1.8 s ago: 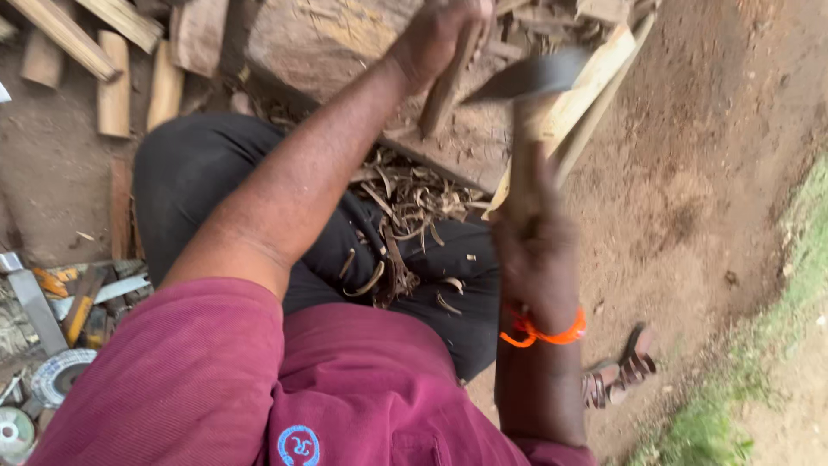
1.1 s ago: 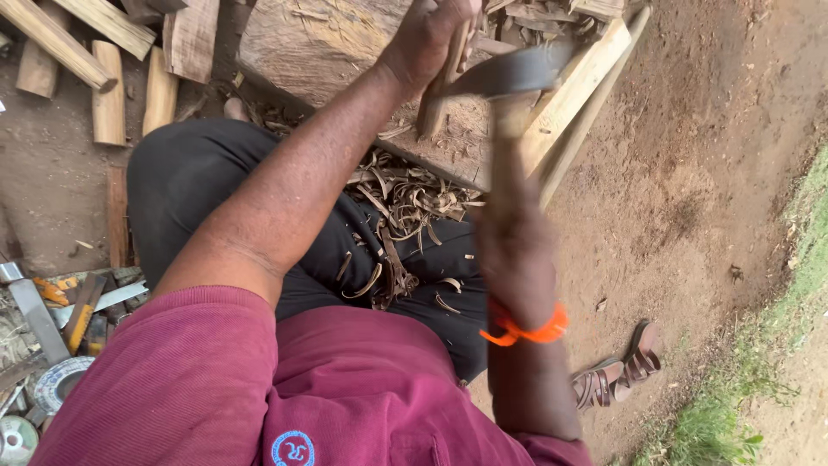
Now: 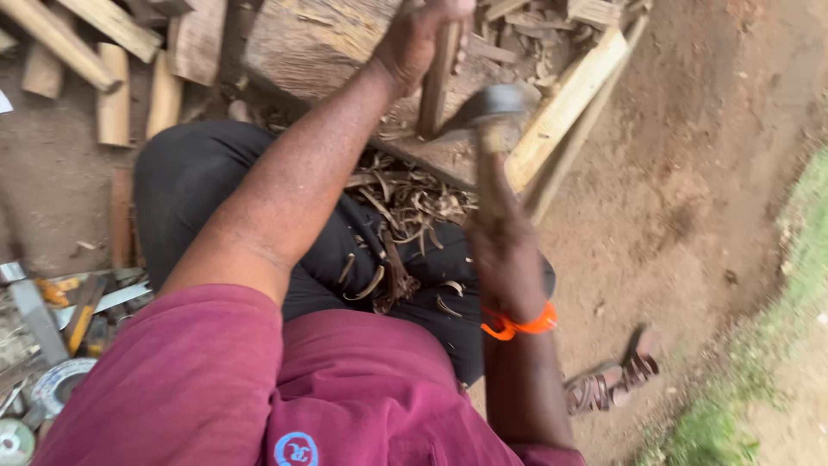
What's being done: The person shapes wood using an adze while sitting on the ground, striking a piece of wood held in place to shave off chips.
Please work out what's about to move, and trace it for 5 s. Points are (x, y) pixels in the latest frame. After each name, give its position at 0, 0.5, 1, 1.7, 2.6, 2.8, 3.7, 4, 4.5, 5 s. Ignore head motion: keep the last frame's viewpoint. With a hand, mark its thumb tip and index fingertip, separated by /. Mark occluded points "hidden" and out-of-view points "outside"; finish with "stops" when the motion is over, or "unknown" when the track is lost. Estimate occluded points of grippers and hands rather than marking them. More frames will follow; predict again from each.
adze with wooden handle: (494, 145) (502, 123) (493, 145) (534, 120) (661, 135) (531, 124) (607, 105) (515, 121) (517, 123) (543, 124)
short brown wooden stick: (439, 80) (447, 83) (440, 81) (445, 92) (450, 96) (451, 100) (445, 83) (436, 90) (433, 82) (444, 73)
left hand: (467, 7)/(469, 27) (472, 24)/(470, 33) (464, 7)/(466, 23) (484, 21)/(481, 31) (480, 33)/(480, 49) (485, 36)/(478, 52) (466, 20)/(470, 39) (465, 19)/(467, 36) (462, 6)/(465, 33) outside/(471, 27)
right hand: (477, 224)/(505, 147) (485, 212)/(525, 133) (478, 215)/(510, 138) (509, 220)/(561, 144) (549, 242)/(644, 172) (505, 228)/(551, 147) (534, 222)/(597, 143) (498, 220)/(537, 145) (495, 221)/(540, 153) (500, 234)/(540, 158)

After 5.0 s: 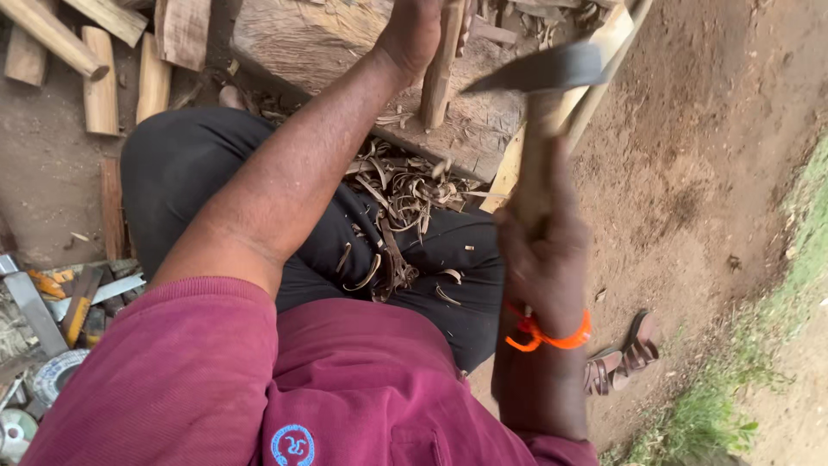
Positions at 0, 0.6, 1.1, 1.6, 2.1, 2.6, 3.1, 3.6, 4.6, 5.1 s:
adze with wooden handle: (543, 116) (556, 116) (533, 114) (522, 116) (521, 124) (501, 125) (499, 132) (485, 127) (473, 137) (486, 131)
short brown wooden stick: (442, 65) (444, 68) (448, 79) (448, 91) (446, 102) (442, 88) stops
left hand: outside/(470, 16) outside/(470, 12) (479, 9)/(475, 22) (481, 30)/(475, 44) (482, 40)/(472, 57) (480, 16)/(474, 45) (480, 9)/(480, 39) (477, 21)/(471, 42) (473, 21)/(475, 26) (477, 24)/(468, 36)
right hand: (499, 229)/(540, 151) (508, 220)/(561, 150) (498, 215)/(541, 145) (495, 219)/(538, 144) (505, 228)/(559, 154) (491, 217)/(533, 145) (490, 221)/(525, 148) (480, 216)/(514, 144) (477, 217)/(502, 134) (476, 213)/(511, 137)

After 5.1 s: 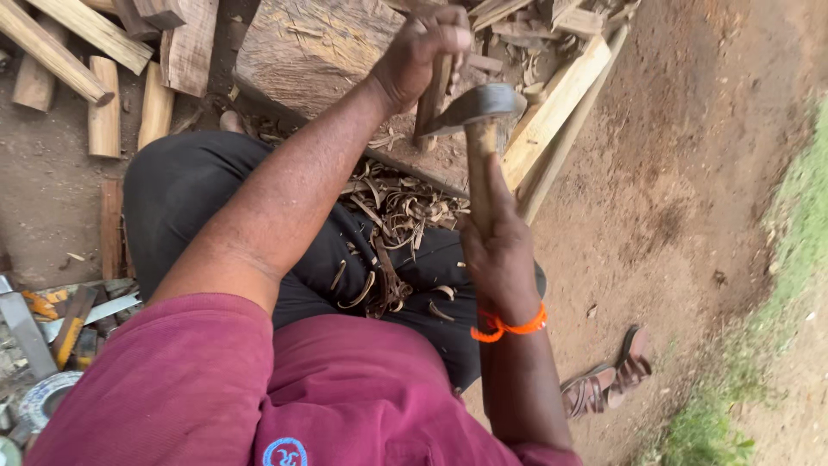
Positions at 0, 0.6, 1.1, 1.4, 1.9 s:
adze with wooden handle: (480, 142) (518, 147) (521, 135) (460, 154) (467, 155)
left hand: (469, 41)/(461, 52) (471, 39)/(465, 59) (461, 28)/(459, 54) (458, 21)/(458, 44) (455, 10)/(458, 47)
right hand: (472, 222)/(504, 148) (496, 227)/(529, 163) (492, 230)/(535, 163) (471, 228)/(497, 164) (464, 238)/(489, 167)

